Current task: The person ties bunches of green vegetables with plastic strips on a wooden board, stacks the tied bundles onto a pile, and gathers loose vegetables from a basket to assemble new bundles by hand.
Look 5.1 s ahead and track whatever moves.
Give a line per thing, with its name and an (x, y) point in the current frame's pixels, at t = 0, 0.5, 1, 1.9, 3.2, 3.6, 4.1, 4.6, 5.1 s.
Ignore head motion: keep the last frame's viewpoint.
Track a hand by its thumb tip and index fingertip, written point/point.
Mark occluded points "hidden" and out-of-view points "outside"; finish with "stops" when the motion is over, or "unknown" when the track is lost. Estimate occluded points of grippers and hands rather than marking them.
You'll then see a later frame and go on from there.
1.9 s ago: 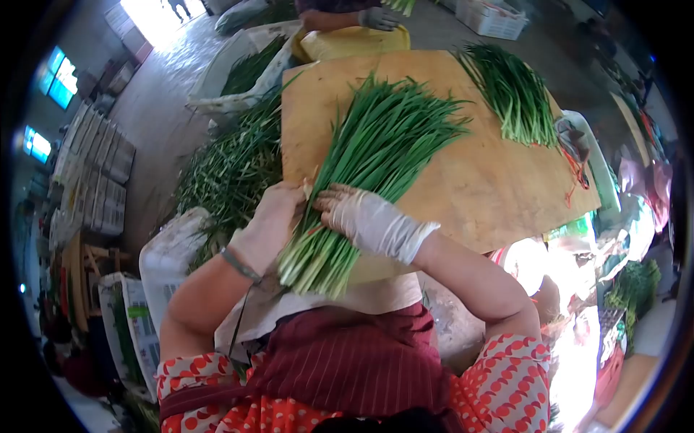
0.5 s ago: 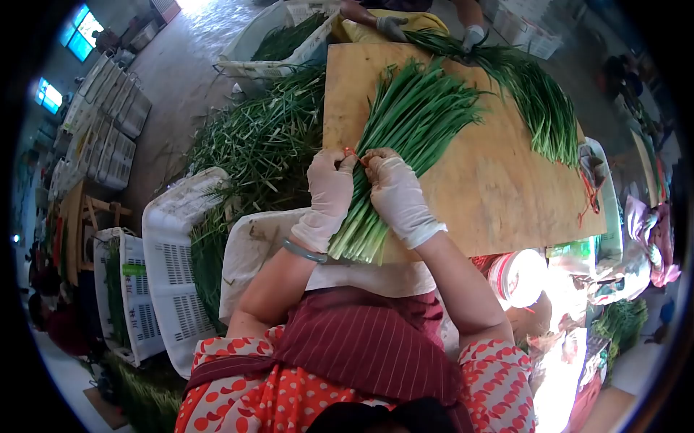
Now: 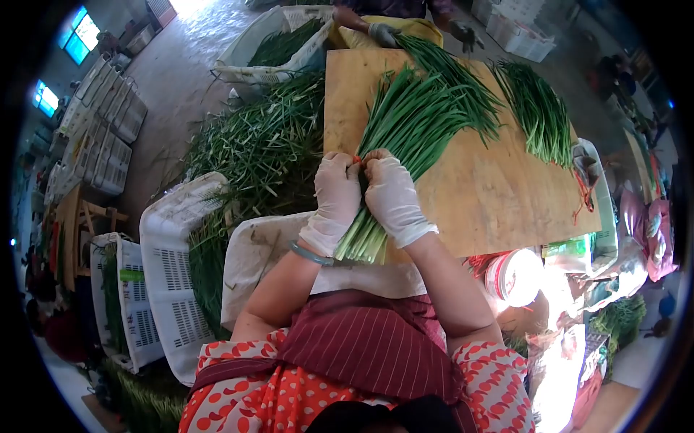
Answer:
bunch of green chives: (399, 149) (395, 148) (391, 147) (417, 145) (335, 166) (339, 164) (322, 161) (313, 168) (321, 159)
red plastic strip: (357, 159) (356, 157) (362, 165) (413, 184) (397, 166) (398, 162) (401, 151) (400, 161) (400, 154)
left hand: (355, 164)/(352, 163) (353, 168)/(352, 160) (357, 158)/(356, 160) (399, 185)/(397, 177) (399, 153)/(391, 148) (404, 156)/(391, 147) (389, 175)/(387, 121) (392, 175)/(376, 123) (361, 184)/(363, 176)
right hand: (373, 175)/(367, 170) (368, 171)/(362, 166) (380, 176)/(387, 164) (437, 187)/(432, 188) (394, 132)/(395, 131) (406, 129)/(403, 134) (406, 183)/(405, 176) (391, 135)/(401, 126) (381, 187)/(368, 131)

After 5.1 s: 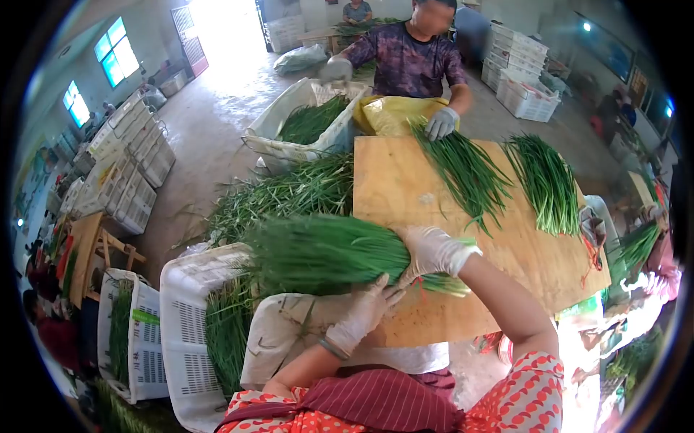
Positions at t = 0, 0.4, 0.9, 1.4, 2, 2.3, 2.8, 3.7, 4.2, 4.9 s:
bunch of green chives: (352, 254) (427, 188) (450, 218) (453, 212) (358, 276) (375, 281) (358, 271) (367, 274) (355, 280) (410, 286)
red plastic strip: (425, 260) (428, 263) (428, 281) (433, 280) (415, 270) (416, 306) (411, 274) (415, 280) (420, 289) (427, 291)
left hand: (388, 278)/(388, 269) (440, 214)/(388, 158) (457, 224)/(436, 170) (433, 195)/(427, 181) (198, 238)/(205, 221) (379, 267)/(354, 218) (396, 296)/(407, 237) (402, 287)/(412, 240) (403, 275)/(409, 245) (410, 296)/(421, 241)
right hand: (405, 281)/(395, 229) (420, 239)/(450, 175) (425, 225)/(447, 170) (427, 223)/(454, 178) (341, 266)/(336, 256) (391, 269)/(398, 229) (415, 249)/(419, 229) (412, 310)/(412, 305) (436, 305)/(432, 317) (432, 343)/(420, 350)

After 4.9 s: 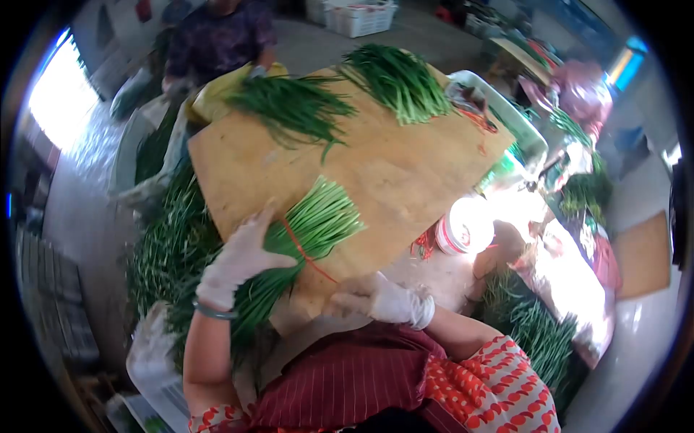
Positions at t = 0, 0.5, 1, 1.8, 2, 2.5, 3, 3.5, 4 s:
bunch of green chives: (282, 254) (342, 256) (477, 242) (552, 354) (575, 371) (617, 385) hidden hidden hidden
red plastic strip: (301, 249) (334, 246) (511, 217) (577, 379) (596, 402) hidden hidden hidden hidden
red plastic strip: hidden hidden hidden hidden hidden hidden (511, 157) (488, 134) (490, 149)
left hand: (289, 264)/(269, 204) (324, 244)/(308, 216) (399, 256)/(391, 230) (432, 194)/(426, 183) (442, 178)/(437, 170) (380, 139)/(377, 131) (313, 217)/(305, 201) (275, 245)/(269, 227) (284, 239)/(283, 221)
right hand: (332, 299)/(330, 310) (342, 255)/(326, 237) (513, 227)/(497, 215) (583, 381)/(584, 370) (598, 403)/(602, 394) unknown

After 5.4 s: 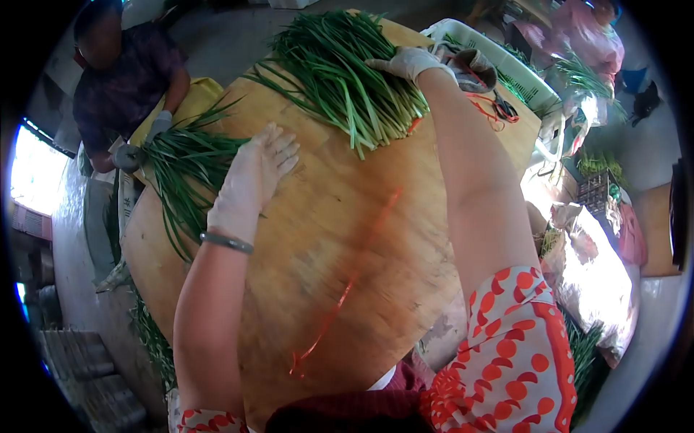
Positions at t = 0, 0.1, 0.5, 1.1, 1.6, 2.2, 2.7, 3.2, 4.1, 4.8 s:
bunch of green chives: (345, 74) (339, 78) (302, 109) (307, 104) (302, 103) (301, 106) (304, 112) (304, 110) (270, 118) (198, 260)
loose red plastic strips: (486, 108) (486, 108) (486, 108) (453, 118) (416, 114) (427, 126) stops
left hand: (268, 126)/(283, 130) (272, 109)/(287, 124) (267, 127)/(270, 127) (263, 135)/(264, 135) (259, 135)/(266, 135) (261, 136)/(266, 136) (264, 132)/(268, 132) (265, 132)/(270, 132) (244, 127)/(258, 136) (168, 289)/(188, 278)
right hand: (366, 62)/(401, 52) (355, 70)/(381, 64) (363, 97)/(369, 59) (392, 139)/(396, 100) (462, 117)/(462, 109) (419, 86)/(426, 82) (379, 77)/(386, 73) (399, 88)/(398, 88) (270, 126)/(287, 125) (187, 308)/(193, 280)

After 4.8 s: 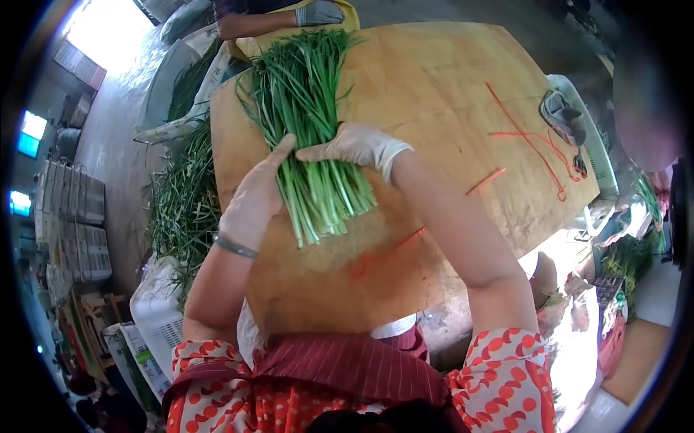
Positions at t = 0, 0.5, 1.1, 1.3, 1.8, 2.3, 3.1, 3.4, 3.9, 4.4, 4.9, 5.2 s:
bunch of green chives: (309, 135) (278, 93) (295, 75) (270, 70) (293, 142) (320, 122) (305, 130) (287, 141) (282, 151) (303, 142) (281, 153) (268, 155)
small handful of green chives: hidden (522, 63) (522, 63) (522, 63) (522, 63) (504, 44) (493, 23) outside (241, 136) hidden hidden hidden
left hand: (274, 140)/(299, 142) (281, 153)/(263, 111) (294, 147)/(281, 113) (262, 103)/(256, 77) (273, 145)/(275, 139) (304, 161)/(295, 131) (279, 152)/(283, 144) (269, 154)/(280, 148) (243, 148)/(262, 140) (290, 146)/(273, 141) (264, 138)/(274, 138) (247, 151)/(241, 133)
right hand: (303, 159)/(308, 144) (272, 174)/(298, 93) (286, 189)/(293, 134) (270, 150)/(279, 107) (301, 166)/(333, 142) (501, 63)/(542, 57) (504, 52)/(506, 52) (445, 4)/(451, 11) (311, 172)/(329, 142) (317, 188)/(365, 140) (246, 178)/(268, 166) (236, 183)/(259, 134)

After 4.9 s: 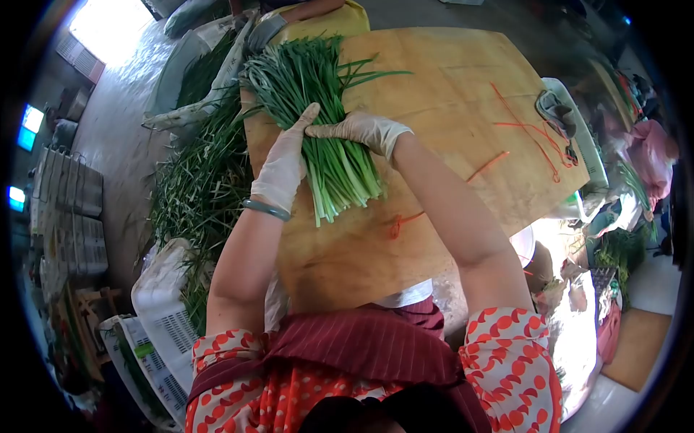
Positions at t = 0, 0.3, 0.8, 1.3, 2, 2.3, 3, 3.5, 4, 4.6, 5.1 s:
bunch of green chives: (320, 128) (311, 126) (298, 58) (306, 51) (430, 148) (437, 158) (433, 171) (444, 161) (442, 159) (451, 159) (460, 175)
red plastic strip: (464, 184) (464, 184) (464, 184) (464, 184) (464, 184) (464, 184) (464, 184) (503, 187) (507, 191) (412, 180) (390, 178)
left hand: (310, 110)/(313, 114) (307, 113)/(294, 101) (323, 104)/(303, 67) (299, 27)/(298, 23) (460, 175)/(459, 172) (457, 156)/(459, 161) (418, 161)/(401, 167) (409, 159)/(400, 169) (426, 205)/(423, 184) (430, 198)/(427, 190) (424, 195)/(425, 193)
right hand: (309, 134)/(317, 133) (296, 140)/(310, 105) (308, 126)/(336, 46) (304, 68)/(302, 30) (462, 194)/(466, 168) (466, 187)/(476, 165) (437, 178)/(449, 145) (391, 200)/(391, 192) (437, 204)/(435, 200) (447, 194)/(446, 191) (517, 186)/(514, 177)

